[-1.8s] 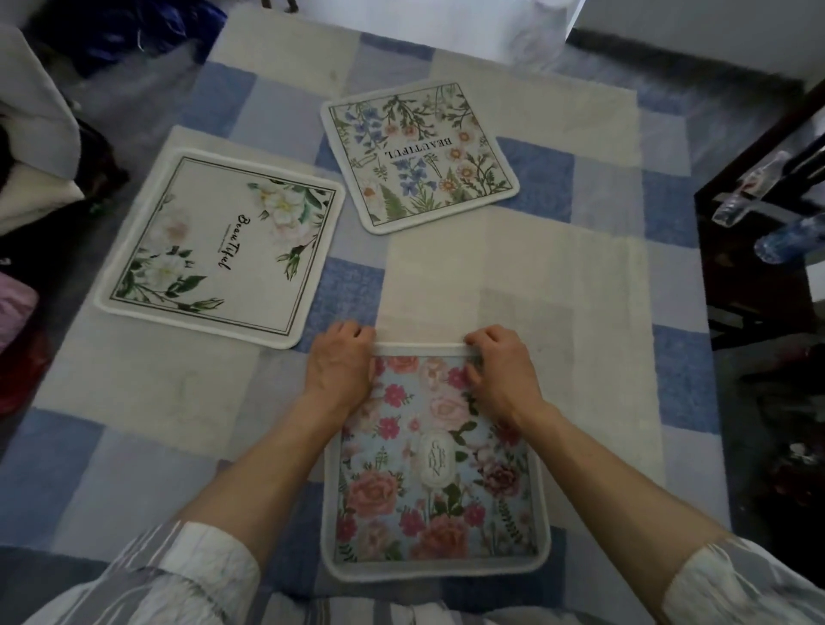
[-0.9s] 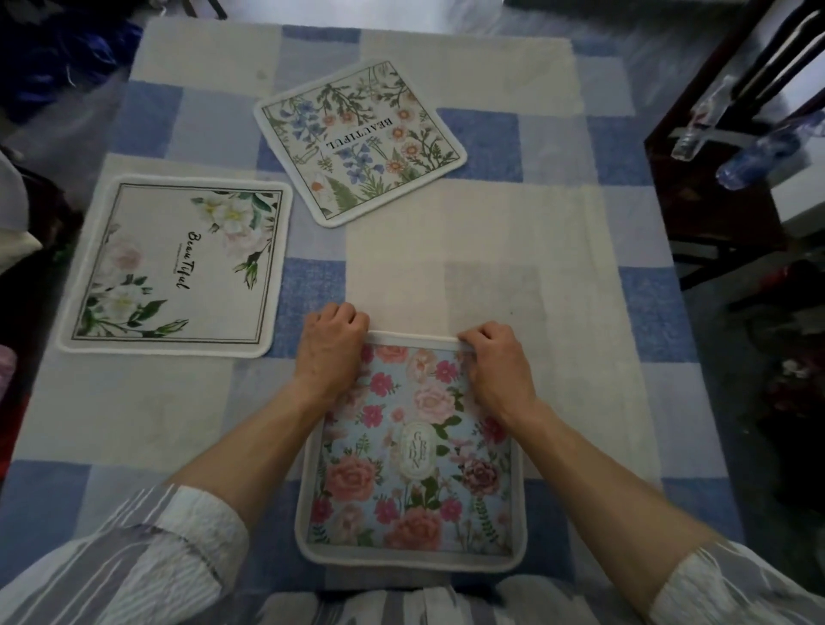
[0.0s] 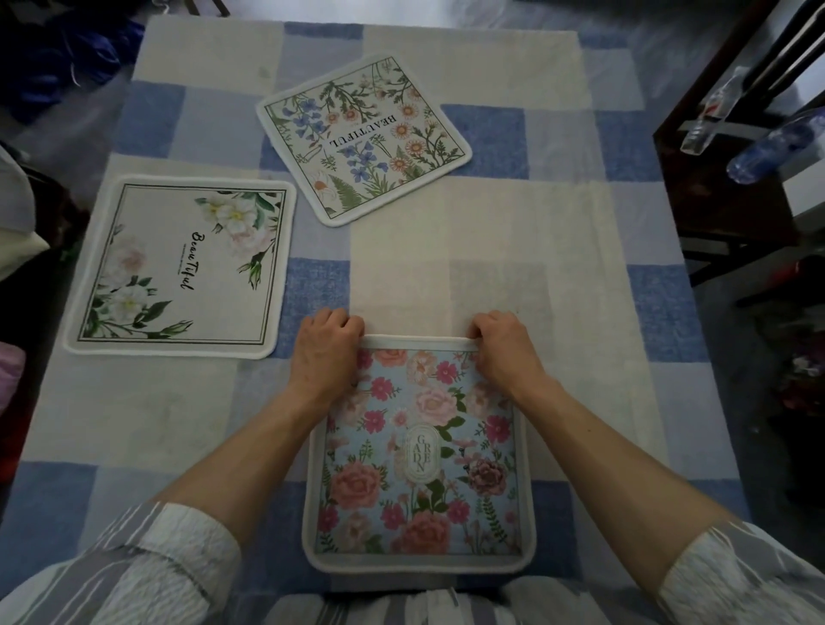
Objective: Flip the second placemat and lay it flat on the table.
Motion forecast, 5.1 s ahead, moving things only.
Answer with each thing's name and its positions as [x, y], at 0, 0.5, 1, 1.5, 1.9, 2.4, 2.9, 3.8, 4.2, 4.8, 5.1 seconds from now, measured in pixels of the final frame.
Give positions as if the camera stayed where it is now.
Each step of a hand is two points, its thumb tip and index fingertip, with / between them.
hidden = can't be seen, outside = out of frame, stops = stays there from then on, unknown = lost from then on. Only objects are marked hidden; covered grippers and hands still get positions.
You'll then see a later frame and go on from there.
left hand: [344, 341]/[353, 339] [352, 355]/[351, 334] [354, 452]/[356, 422] [360, 558]/[339, 518] [374, 581]/[344, 508] [355, 582]/[330, 522] [360, 584]/[339, 534] [351, 587]/[334, 543] [350, 566]/[329, 536] [430, 544]/[400, 520] [501, 602]/[477, 584]
right hand: [489, 341]/[476, 339] [480, 352]/[479, 341] [479, 463]/[483, 437] [487, 560]/[498, 504] [485, 570]/[496, 505] [485, 576]/[494, 512] [487, 574]/[495, 510] [488, 579]/[499, 524] [485, 587]/[518, 525] [561, 569]/[577, 491] [656, 583]/[652, 503]

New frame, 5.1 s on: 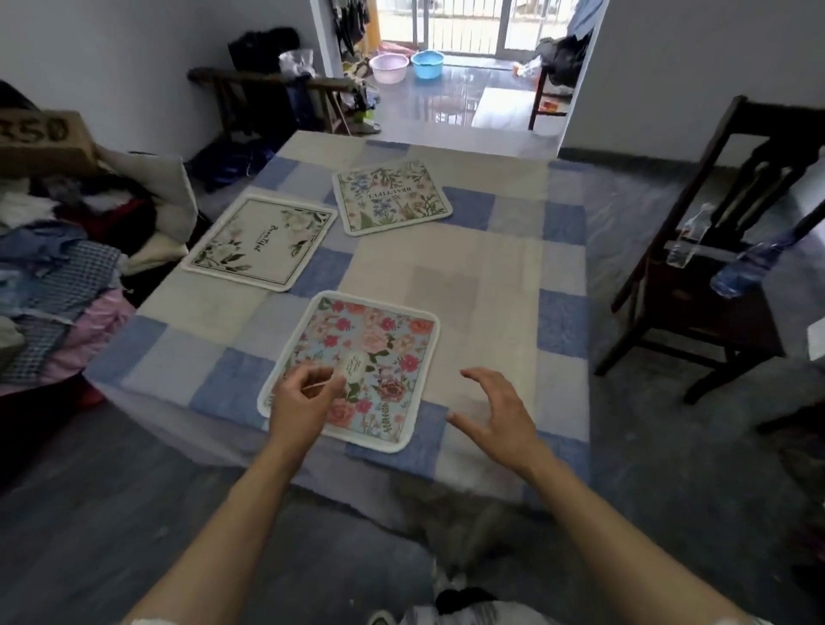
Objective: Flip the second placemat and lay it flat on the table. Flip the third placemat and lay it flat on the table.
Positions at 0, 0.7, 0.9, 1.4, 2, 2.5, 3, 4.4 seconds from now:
left hand: [343, 379]/[336, 375] [401, 441]/[400, 432] [459, 413]/[446, 400] [602, 306]/[589, 305] [572, 190]/[566, 191] [536, 169]/[529, 172] [524, 146]/[520, 146] [363, 173]/[357, 179]
right hand: [448, 413]/[463, 373] [552, 444]/[557, 400] [595, 421]/[596, 382] [747, 315]/[726, 291] [663, 181]/[661, 161] [608, 147]/[605, 131] [574, 121]/[565, 110] [430, 169]/[429, 166]

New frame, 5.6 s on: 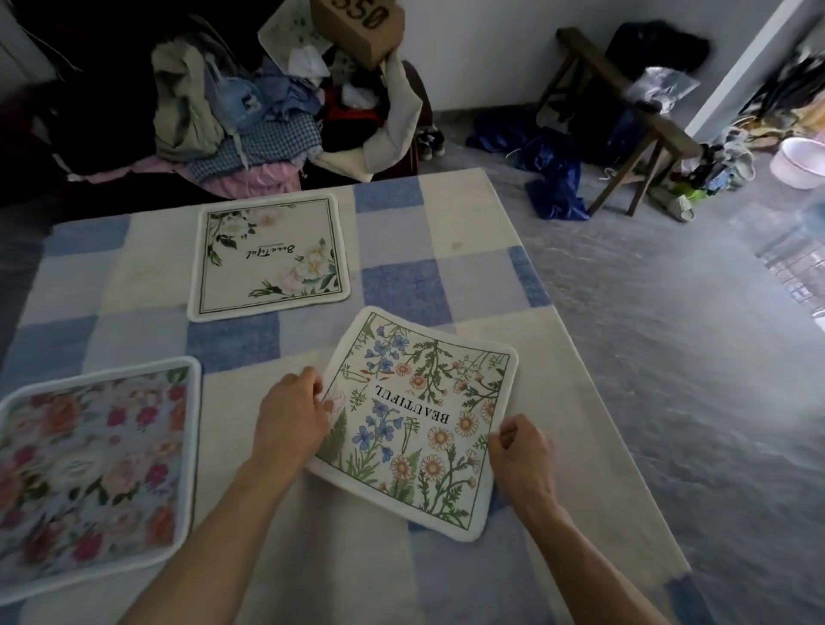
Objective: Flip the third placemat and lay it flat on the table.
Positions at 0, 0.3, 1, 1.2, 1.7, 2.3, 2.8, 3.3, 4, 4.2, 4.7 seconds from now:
white wildflower BEAUTIFUL placemat: [412, 408] [401, 470] [370, 572] [365, 584] [361, 598] [364, 581] [367, 580] [362, 583] [343, 559] [348, 557] [353, 556]
left hand: [329, 397]/[320, 393] [305, 479]/[295, 481] outside outside outside outside [295, 492]/[293, 471] [270, 470]/[292, 452] [341, 432]/[348, 414] [286, 484]/[294, 465] [250, 500]/[247, 481]
right hand: [495, 435]/[496, 437] [496, 501]/[498, 491] [481, 592]/[477, 581] [476, 617]/[476, 590] outside [377, 587]/[375, 546] [408, 478]/[403, 450] [425, 467]/[410, 454] [425, 491]/[431, 480] [367, 475]/[363, 453] [335, 462]/[330, 432]

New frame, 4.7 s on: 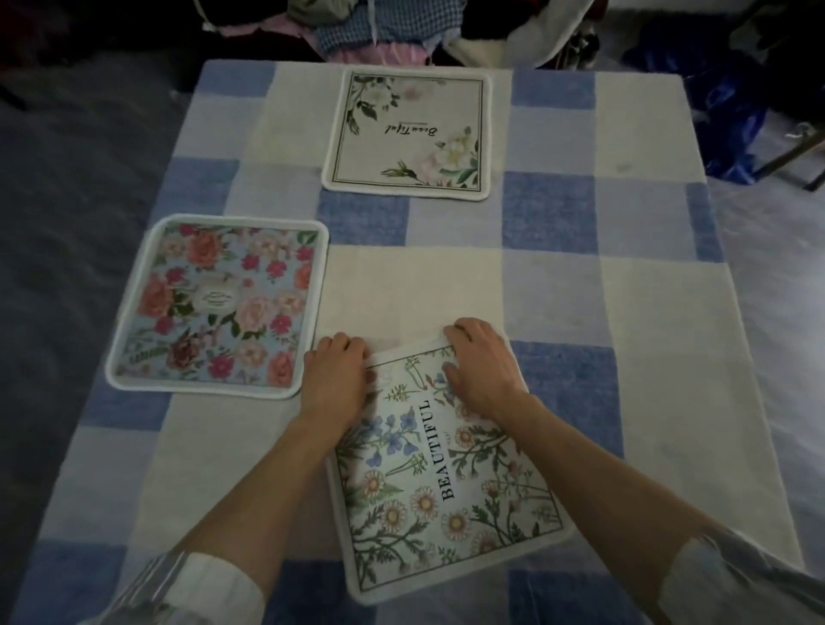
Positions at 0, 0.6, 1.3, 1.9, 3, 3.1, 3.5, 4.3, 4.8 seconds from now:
white wildflower BEAUTIFUL placemat: [437, 450] [432, 462] [432, 461] [435, 497] [440, 526] [439, 526] [435, 523] [420, 538] [422, 540]
left hand: [361, 370]/[360, 353] [480, 366]/[491, 362] [335, 403]/[338, 385] [385, 381]/[397, 377] outside/[346, 591] outside/[339, 602] outside outside outside
right hand: [448, 361]/[447, 332] [530, 444]/[546, 428] [399, 396]/[407, 342] [460, 428]/[480, 386] outside/[492, 608] outside/[492, 613] outside outside outside

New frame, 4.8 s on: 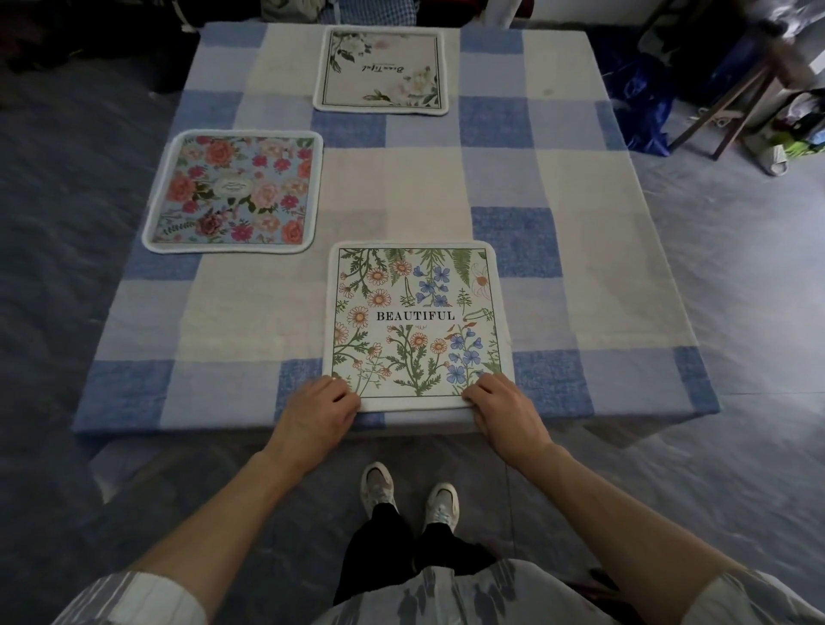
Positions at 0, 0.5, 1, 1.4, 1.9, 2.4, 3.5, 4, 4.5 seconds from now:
left hand: [350, 416]/[348, 412] [358, 416]/[360, 389] [356, 415]/[358, 389] [359, 417]/[358, 394] [367, 335]/[354, 316] [348, 251]/[346, 247] [344, 237]/[352, 231] [342, 233]/[348, 230] [342, 241]/[348, 237]
right hand: [472, 404]/[468, 400] [478, 401]/[478, 391] [479, 400]/[479, 388] [476, 399]/[479, 383] [465, 342]/[469, 319] [451, 275]/[453, 257] [477, 235]/[471, 234] [474, 234]/[465, 231] [473, 239]/[465, 237]

